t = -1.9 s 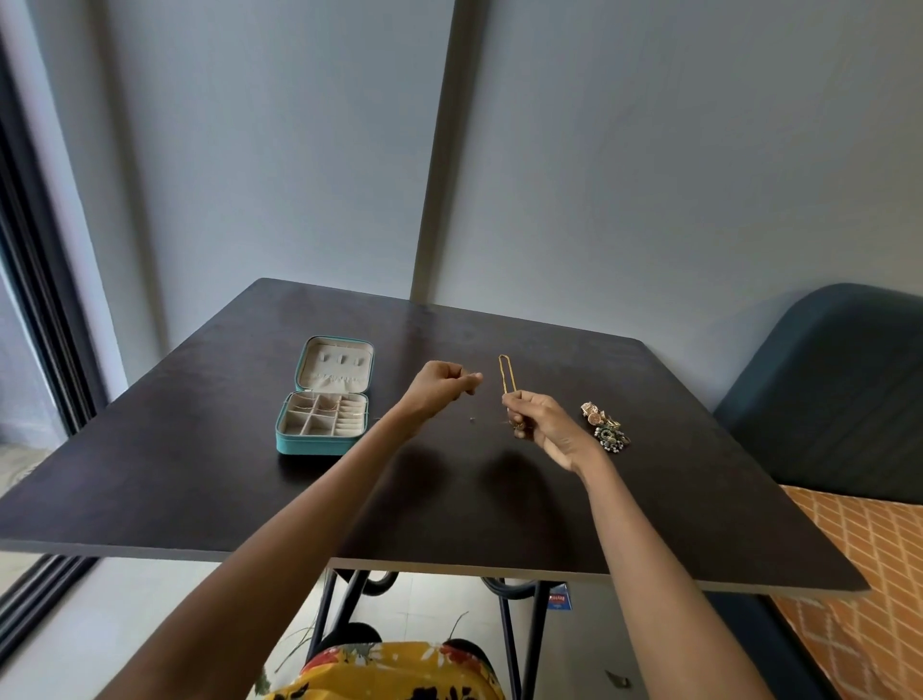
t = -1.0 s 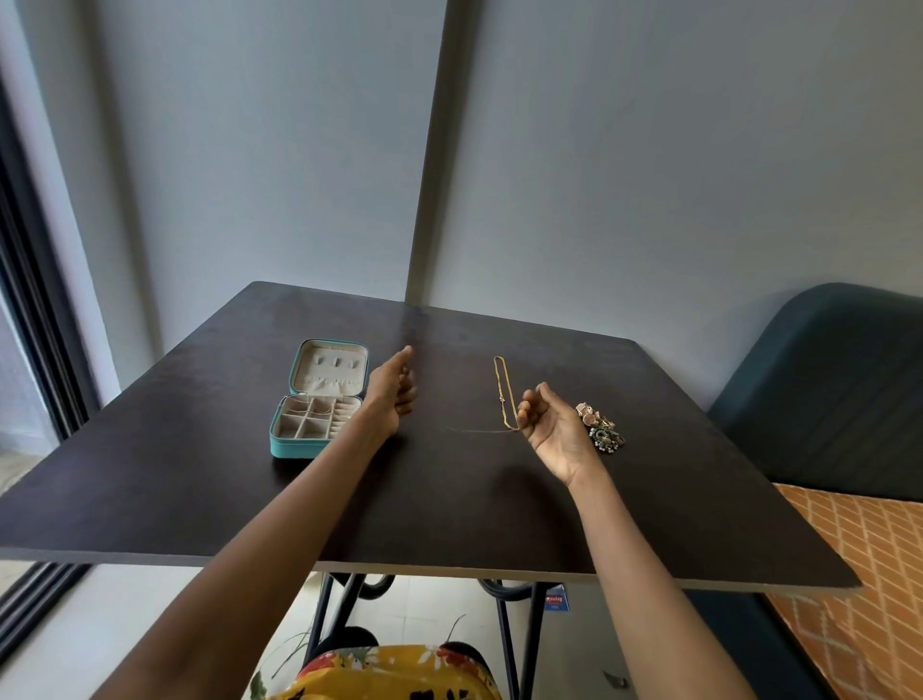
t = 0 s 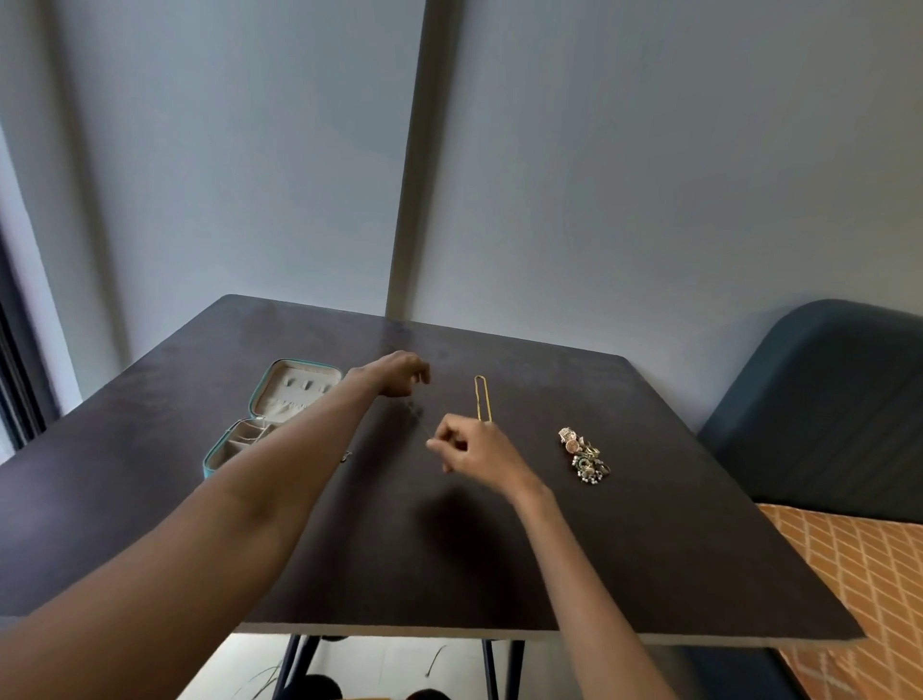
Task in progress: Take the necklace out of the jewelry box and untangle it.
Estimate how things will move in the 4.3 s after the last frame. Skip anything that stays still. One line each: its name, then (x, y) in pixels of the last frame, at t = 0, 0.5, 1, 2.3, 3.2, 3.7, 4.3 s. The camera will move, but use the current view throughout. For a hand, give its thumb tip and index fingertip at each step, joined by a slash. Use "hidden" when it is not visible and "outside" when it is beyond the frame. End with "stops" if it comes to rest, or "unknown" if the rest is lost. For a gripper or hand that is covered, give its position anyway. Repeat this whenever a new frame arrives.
thin necklace with dark pendant: (425, 407) (437, 402) (437, 419) (444, 411) stops
left hand: (404, 380)/(423, 382) (430, 370)/(444, 374) (430, 371)/(445, 373) (432, 362)/(447, 362) (429, 370)/(440, 366) (431, 365)/(445, 362) (382, 369)/(387, 371)
right hand: (429, 441)/(440, 448) (426, 444)/(424, 438) (482, 419)/(453, 414) (468, 433)/(450, 441) (462, 448)/(447, 461) (465, 436)/(447, 450) (382, 448)/(367, 439)

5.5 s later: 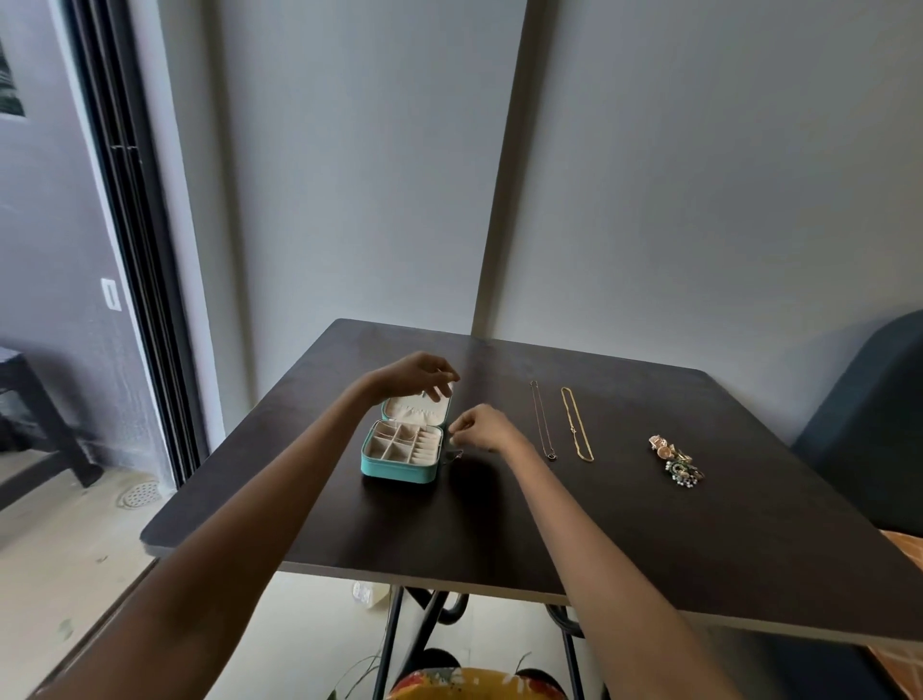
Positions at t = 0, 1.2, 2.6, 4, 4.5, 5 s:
rose-gold necklace with ring pendant: (454, 452) (486, 358) (527, 410) (514, 442) (515, 436) (513, 418)
left hand: (447, 379)/(453, 384) (464, 274)/(449, 302) (525, 323)/(530, 342) (510, 383)/(500, 387) (501, 393)/(506, 396) (498, 377)/(504, 377)
right hand: (453, 441)/(450, 438) (521, 298)/(532, 309) (532, 324)/(532, 333) (509, 387)/(512, 391) (556, 435)/(525, 438) (541, 435)/(519, 446)

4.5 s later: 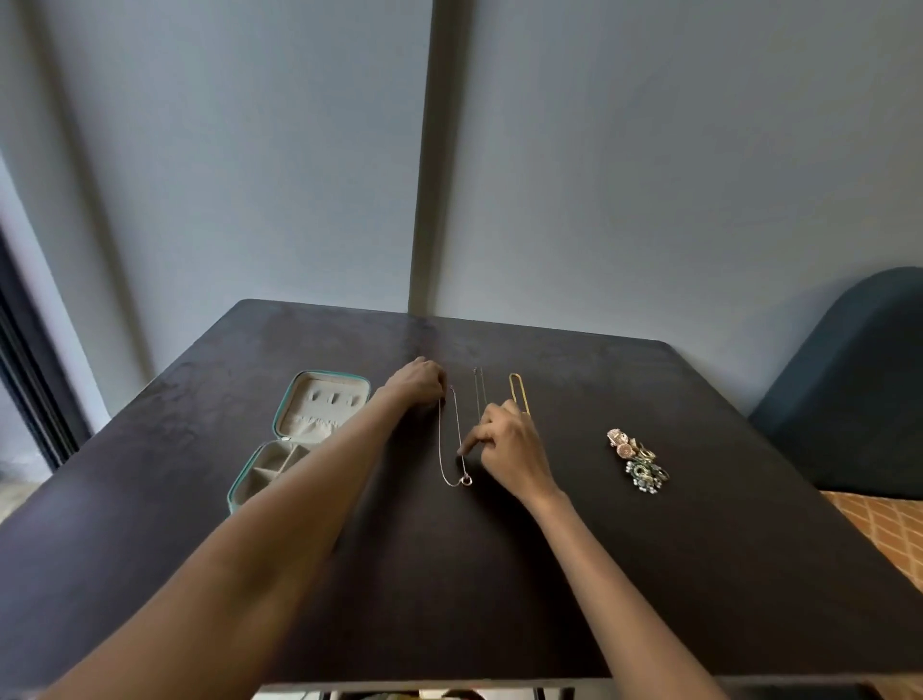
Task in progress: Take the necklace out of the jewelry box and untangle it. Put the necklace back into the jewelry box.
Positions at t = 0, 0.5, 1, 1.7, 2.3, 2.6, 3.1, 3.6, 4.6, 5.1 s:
thick gold chain necklace: (519, 395) (519, 395) (519, 395) (519, 395) (519, 395) (519, 395) (519, 395) (530, 423) (491, 390) (528, 363)
rose-gold necklace with ring pendant: (451, 437) (448, 420) (444, 414) (452, 417) (446, 430) stops
left hand: (434, 387)/(441, 389) (431, 366)/(440, 365) (429, 363)/(441, 359) (439, 367)/(452, 367) (420, 359)/(443, 352) (472, 359)/(476, 357) (504, 368)/(506, 361) (538, 352)/(539, 355) (488, 293)/(499, 314) (520, 316)/(511, 350)
right hand: (496, 441)/(458, 446) (477, 443)/(449, 458) (477, 435)/(447, 447) (471, 431)/(444, 452) (492, 426)/(460, 423) (543, 395)/(530, 386) (532, 386)/(527, 385) (537, 370)/(533, 371) (483, 337)/(485, 359) (547, 314)/(548, 341)

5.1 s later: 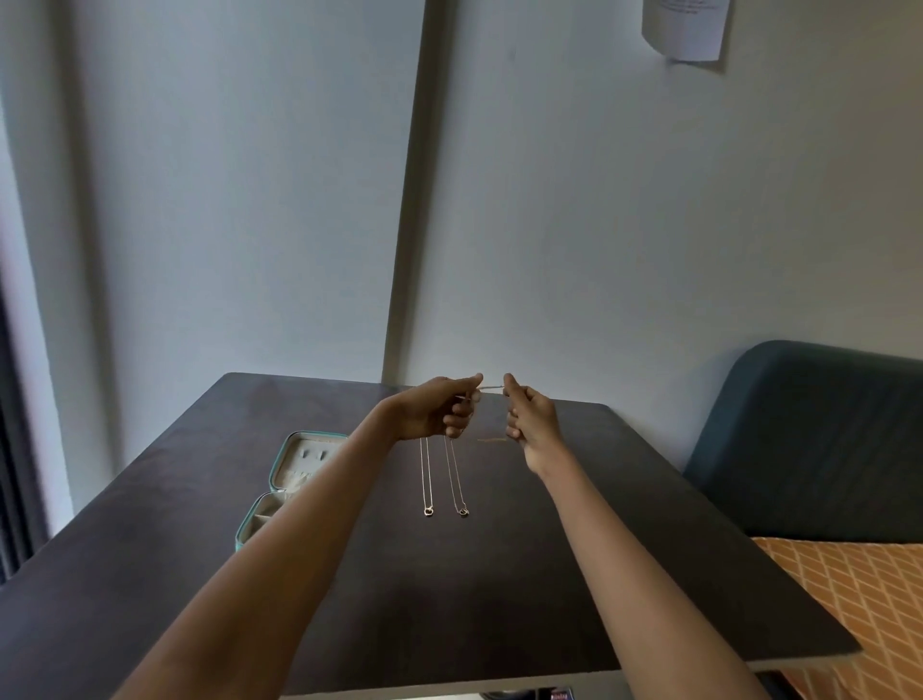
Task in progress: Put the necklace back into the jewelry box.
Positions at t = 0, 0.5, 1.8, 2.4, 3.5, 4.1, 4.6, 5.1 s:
thick gold chain necklace: (490, 413) (436, 420) (434, 422) (435, 408) (304, 421) (294, 462) (293, 469) (301, 455)
left hand: (483, 379)/(477, 404) (439, 389)/(450, 395) (449, 404)/(450, 415) (430, 410)/(433, 419) (311, 409)/(324, 397) (292, 445)/(289, 431) (283, 445)/(279, 441) (279, 452)/(285, 444)
right hand: (503, 377)/(505, 398) (448, 433)/(438, 430) (444, 422)/(440, 424) (451, 404)/(449, 407) (325, 408)/(315, 396) (300, 452)/(300, 449) (303, 455)/(306, 467) (307, 437)/(308, 443)

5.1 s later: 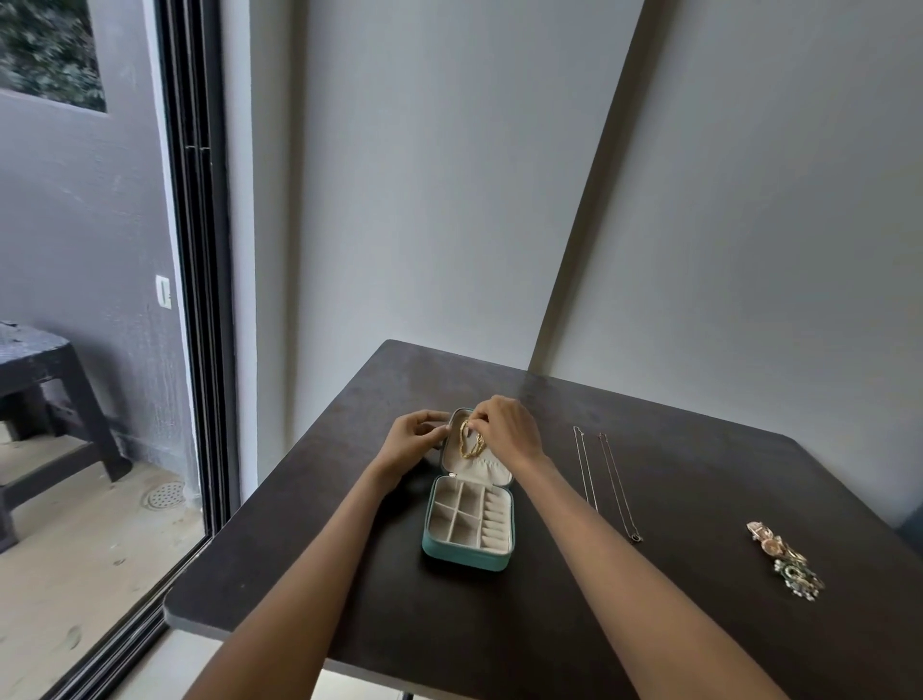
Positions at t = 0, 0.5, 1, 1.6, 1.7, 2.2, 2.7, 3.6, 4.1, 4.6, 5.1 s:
thin necklace with dark pendant: (619, 486) (619, 486) (619, 486) (619, 486) (619, 486) (619, 486) (619, 486) (619, 486) (639, 502) (656, 481) (690, 483)
left hand: (447, 430)/(451, 422) (448, 432)/(450, 417) (447, 431)/(445, 414) (447, 435)/(444, 419) (446, 436)/(444, 420) (446, 423)/(443, 416) (540, 387)/(542, 400) (589, 413)/(602, 414) (648, 398)/(664, 442) (660, 366)/(675, 378) (653, 403)/(671, 425)
right hand: (474, 420)/(473, 426) (477, 432)/(472, 435) (490, 469)/(469, 455) (484, 481)/(465, 474) (488, 476)/(465, 475) (510, 473)/(483, 457) (559, 434)/(548, 429) (609, 437)/(616, 446) (660, 410)/(668, 422) (672, 429)/(665, 438) (673, 393)/(671, 418)

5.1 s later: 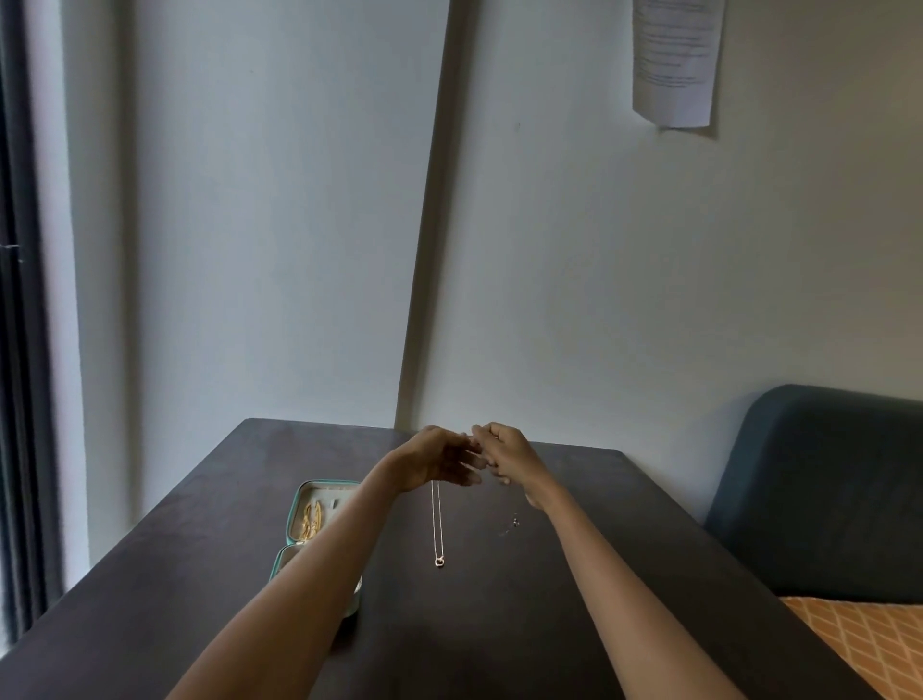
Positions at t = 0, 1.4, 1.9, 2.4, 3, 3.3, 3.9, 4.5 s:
thin necklace with dark pendant: (499, 501) (482, 486) (479, 480) (467, 469) (459, 471) (461, 468) (459, 469) (432, 457)
left hand: (466, 438)/(484, 455) (493, 462)/(488, 486) (452, 429)/(485, 445) (432, 426)/(465, 439) (434, 428)/(468, 442) (434, 428)/(469, 445) (450, 469)/(449, 456) (425, 472)/(421, 452)
right hand: (477, 427)/(478, 448) (491, 460)/(494, 474) (486, 479)/(489, 476) (489, 466)/(485, 456) (465, 473)/(471, 464) (477, 458)/(472, 466) (463, 450)/(457, 461) (433, 433)/(427, 445)

